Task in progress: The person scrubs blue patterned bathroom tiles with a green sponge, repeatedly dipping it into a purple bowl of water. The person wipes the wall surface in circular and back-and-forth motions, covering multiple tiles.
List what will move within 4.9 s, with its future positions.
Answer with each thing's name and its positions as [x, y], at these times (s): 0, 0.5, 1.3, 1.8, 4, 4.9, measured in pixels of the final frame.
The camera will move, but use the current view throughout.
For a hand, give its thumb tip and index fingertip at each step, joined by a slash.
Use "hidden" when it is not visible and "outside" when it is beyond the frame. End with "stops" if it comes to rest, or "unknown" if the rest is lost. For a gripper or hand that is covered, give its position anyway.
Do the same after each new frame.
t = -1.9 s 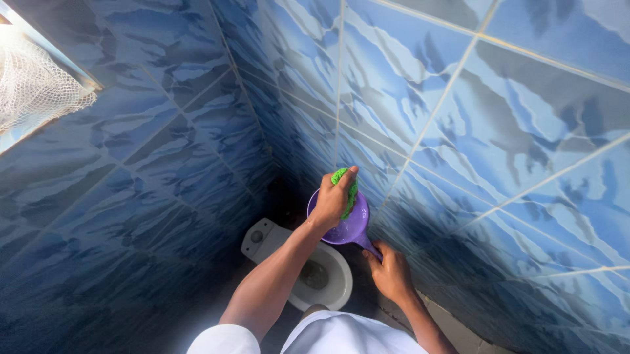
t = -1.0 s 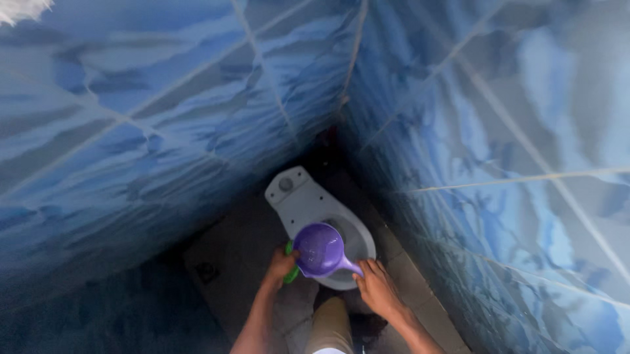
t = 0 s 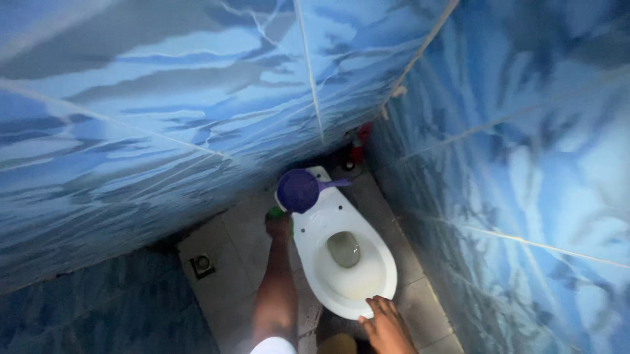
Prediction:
green sponge: [280, 218] [217, 246] [337, 159] [245, 94] hidden hidden
left hand: [287, 199]/[289, 208] [216, 222]/[223, 234] [318, 193]/[365, 148] [217, 86]/[250, 40] unknown
right hand: [362, 316]/[370, 298] [310, 285]/[320, 266] [348, 111]/[360, 98] [298, 68]/[350, 27] unknown

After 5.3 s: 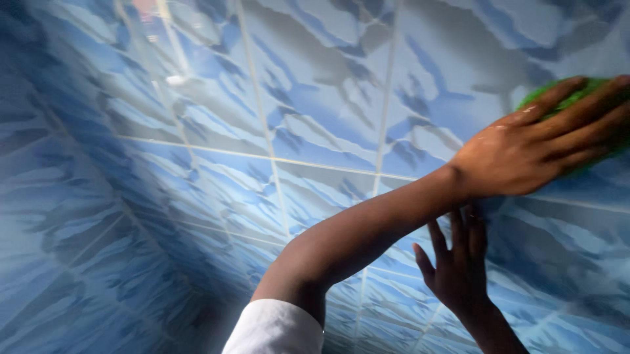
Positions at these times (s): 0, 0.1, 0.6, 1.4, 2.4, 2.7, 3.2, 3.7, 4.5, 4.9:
green sponge: [576, 118] [520, 119] [242, 68] [192, 102] outside [599, 182] [346, 137] [137, 122] [400, 175] [590, 193]
left hand: [573, 155]/[628, 131] [513, 146]/[565, 126] [269, 94]/[236, 51] [213, 104]/[181, 91] outside [591, 210]/outside [349, 161]/[357, 128] [154, 127]/[127, 116] [430, 190]/[404, 161] [624, 225]/outside
right hand: [416, 249]/[430, 215] [409, 244]/[424, 213] [387, 237]/[405, 211] [359, 230]/[377, 204] [560, 273]/[599, 257] [509, 265]/[544, 248] [401, 238]/[416, 215] [380, 232]/[399, 210] [419, 262]/[439, 231] [519, 288]/[552, 257]

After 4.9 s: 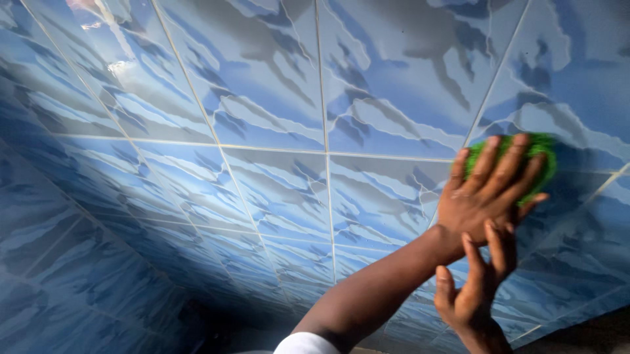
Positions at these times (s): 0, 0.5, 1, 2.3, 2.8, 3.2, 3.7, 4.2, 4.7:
green sponge: [510, 165] [488, 200] [206, 186] [370, 214] [558, 247] [390, 241] [165, 214] [100, 227] [234, 245]
left hand: [540, 194]/[545, 151] [481, 227]/[514, 209] [230, 199]/[205, 179] [399, 235]/[384, 208] [540, 272]/[578, 262] [395, 262]/[405, 243] [188, 217]/[159, 210] [111, 226]/[96, 228] [264, 249]/[226, 242]
right hand: [441, 268]/[470, 235] [411, 262]/[435, 233] [315, 248]/[326, 222] [366, 289]/[378, 252] [455, 308]/[468, 280] [367, 288]/[377, 264] [320, 257]/[334, 235] [310, 259]/[323, 240] [310, 256]/[321, 236]

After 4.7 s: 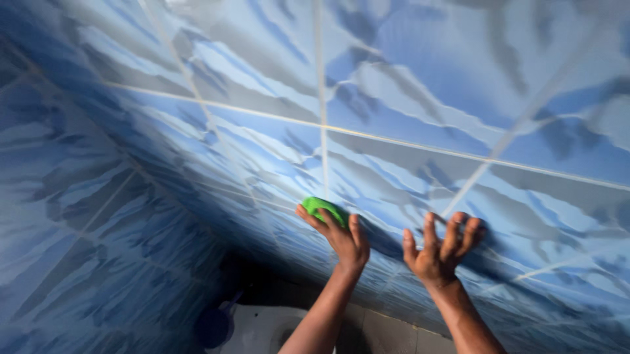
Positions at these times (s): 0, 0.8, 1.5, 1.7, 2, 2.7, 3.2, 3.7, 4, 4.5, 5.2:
green sponge: [324, 211] outside [425, 247] [330, 230] [240, 204] outside outside outside outside outside outside
left hand: [354, 218]/[317, 208] outside [425, 263]/[436, 250] [340, 240]/[337, 225] [257, 208]/[235, 194] outside outside unknown
right hand: [406, 231]/[429, 212] [572, 321]/[583, 302] [492, 303]/[496, 289] [442, 300]/[444, 287] [414, 300]/[415, 285] [551, 227]/outside [542, 232]/[615, 188] outside outside outside [510, 202]/[574, 156]

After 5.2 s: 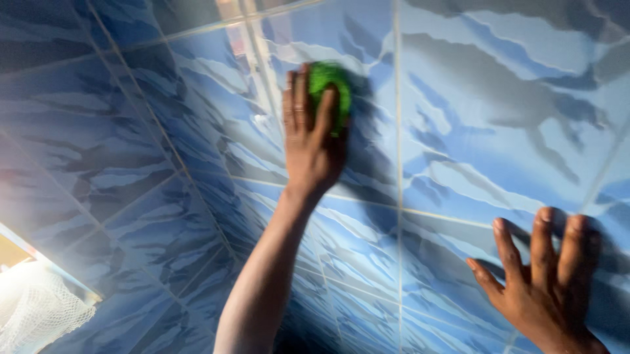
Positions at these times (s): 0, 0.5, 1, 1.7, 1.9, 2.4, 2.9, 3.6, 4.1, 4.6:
green sponge: [325, 96] [191, 126] [354, 142] outside outside [541, 210] [236, 180] [354, 220] outside outside
left hand: [345, 117]/[333, 86] [207, 124]/[183, 116] [390, 152]/[352, 128] outside unknown
right hand: [473, 264]/[499, 222] [441, 261]/[465, 217] [434, 270]/[456, 225] outside outside [559, 285]/[592, 251] [496, 282]/[545, 254] [467, 278]/[507, 241] outside outside

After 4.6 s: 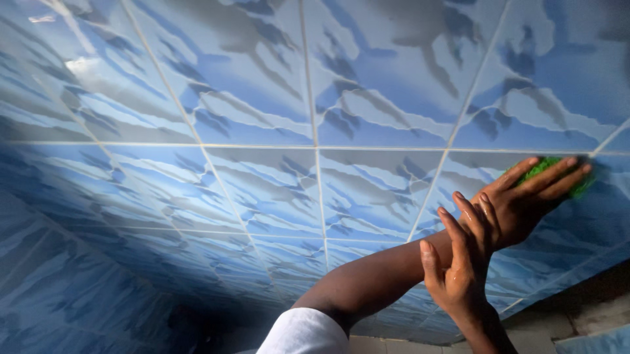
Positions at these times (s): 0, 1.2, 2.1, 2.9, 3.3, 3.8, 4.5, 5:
green sponge: [551, 178] [19, 193] [354, 217] [464, 245] [282, 240] [90, 234] [202, 251] [398, 256]
left hand: [546, 197]/[589, 179] [39, 195]/[4, 185] [373, 237]/[369, 218] [460, 270]/[477, 253] [289, 252]/[290, 242] [112, 237]/[87, 231] [219, 248]/[197, 248] [405, 278]/[404, 251]
right hand: [425, 241]/[441, 211] [284, 236]/[299, 210] [305, 293]/[303, 265] [378, 312]/[380, 287] [309, 283]/[310, 260] [312, 251]/[325, 232] [296, 246]/[307, 228] [368, 288]/[377, 261]

